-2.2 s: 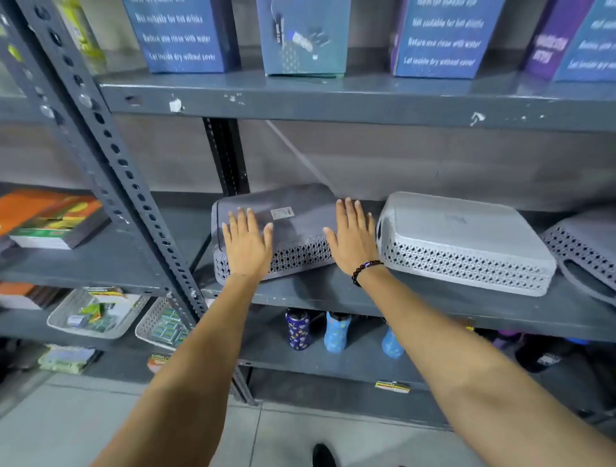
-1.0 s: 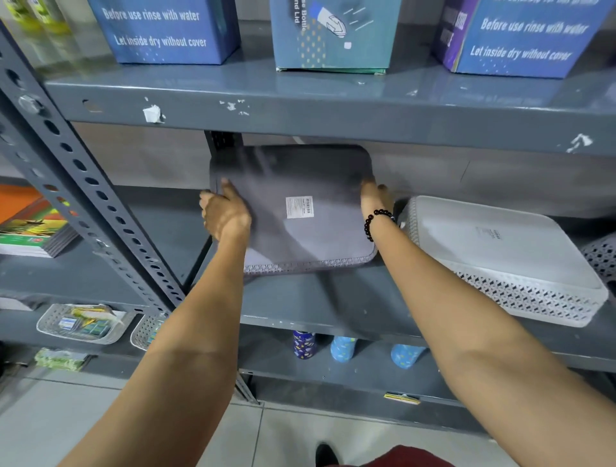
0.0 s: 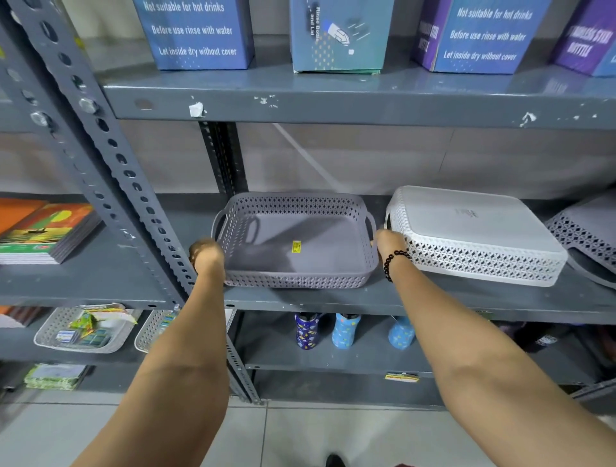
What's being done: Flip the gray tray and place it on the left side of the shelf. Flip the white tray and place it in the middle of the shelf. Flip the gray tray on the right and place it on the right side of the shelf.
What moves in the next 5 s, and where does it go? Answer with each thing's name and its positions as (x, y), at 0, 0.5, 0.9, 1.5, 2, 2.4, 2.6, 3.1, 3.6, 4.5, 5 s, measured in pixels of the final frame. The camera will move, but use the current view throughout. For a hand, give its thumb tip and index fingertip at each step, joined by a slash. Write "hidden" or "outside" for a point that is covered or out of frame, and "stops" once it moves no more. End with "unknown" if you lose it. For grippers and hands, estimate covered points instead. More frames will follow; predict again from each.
white perforated plastic tray: (474, 234) (474, 234) (474, 234) (478, 232) (472, 229) (487, 191) (471, 223) (457, 242) (450, 244) (434, 245) (434, 245)
gray perforated plastic tray: (587, 236) (587, 236) (587, 236) (587, 236) (587, 236) (587, 236) (587, 236) (587, 236) (587, 236) (587, 236) outside
left hand: (220, 257)/(218, 256) (217, 252)/(207, 252) (302, 220)/(286, 204) (424, 200)/(402, 200) (414, 191)/(394, 207) (387, 180)/(396, 192) (391, 204)/(371, 220) (388, 236)/(378, 233) (382, 238)/(366, 232) (586, 215)/(560, 208) (600, 225)/(551, 233)
right hand: (377, 233)/(370, 235) (380, 239)/(365, 243) (399, 221)/(397, 205) (516, 218)/(515, 207) (547, 198)/(536, 214) (609, 195)/(581, 197) (568, 214)/(557, 223) (550, 248)/(535, 237) (547, 247)/(532, 241) outside outside

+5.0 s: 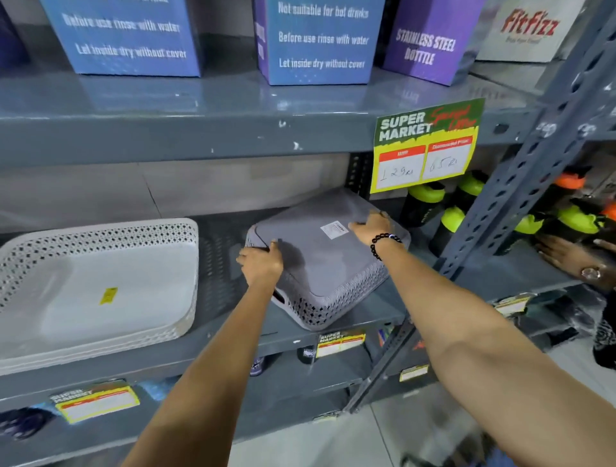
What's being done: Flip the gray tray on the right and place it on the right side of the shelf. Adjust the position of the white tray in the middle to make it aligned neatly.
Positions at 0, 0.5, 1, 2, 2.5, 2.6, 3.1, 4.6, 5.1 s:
white perforated plastic tray: (96, 292) (96, 292) (96, 292) (96, 292) (96, 292) (96, 292) (96, 292) (109, 290) (109, 291)
gray perforated plastic tray: (326, 254) (324, 254) (313, 240) (293, 264) (290, 264) (289, 264) (285, 269) stops
left hand: (274, 240)/(243, 252) (260, 238)/(252, 249) (234, 208)/(228, 213) (197, 263)/(204, 263) (195, 268)/(200, 272) (193, 269)/(198, 273) (144, 245)/(130, 242) outside outside
right hand: (351, 223)/(372, 213) (356, 218)/(379, 211) (376, 188)/(386, 211) (377, 252)/(380, 251) (377, 257)/(372, 248) (377, 255)/(370, 247) (319, 235)/(326, 218) (202, 245)/(203, 264) (201, 246)/(208, 265)

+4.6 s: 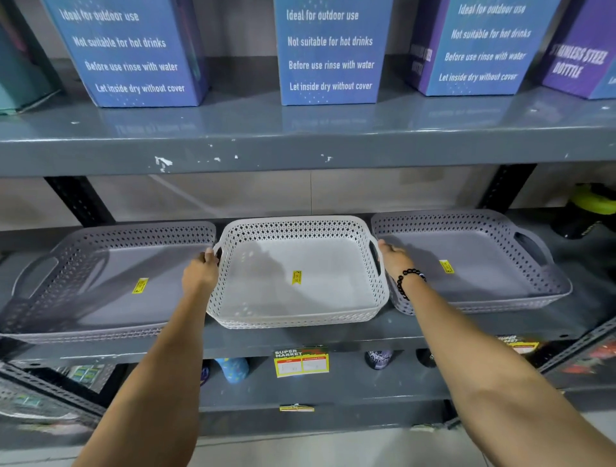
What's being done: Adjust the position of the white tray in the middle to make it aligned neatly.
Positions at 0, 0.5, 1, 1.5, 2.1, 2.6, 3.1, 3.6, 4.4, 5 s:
white perforated plastic tray: (298, 272) (298, 272) (303, 276) (314, 275) stops
left hand: (206, 248)/(209, 261) (208, 248)/(207, 258) (212, 251)/(211, 261) (224, 249)/(225, 262) (223, 250)/(224, 264) (221, 252)/(222, 265) (221, 252)/(223, 267) (221, 253)/(225, 267) (224, 253)/(223, 265) (227, 256)/(214, 260)
right hand: (381, 239)/(374, 257) (381, 240)/(376, 258) (382, 243)/(381, 270) (393, 244)/(389, 269) (393, 245)/(396, 270) (392, 246)/(395, 270) (394, 246)/(389, 267) (394, 245)/(389, 267) (396, 246)/(393, 270) (388, 243)/(399, 250)

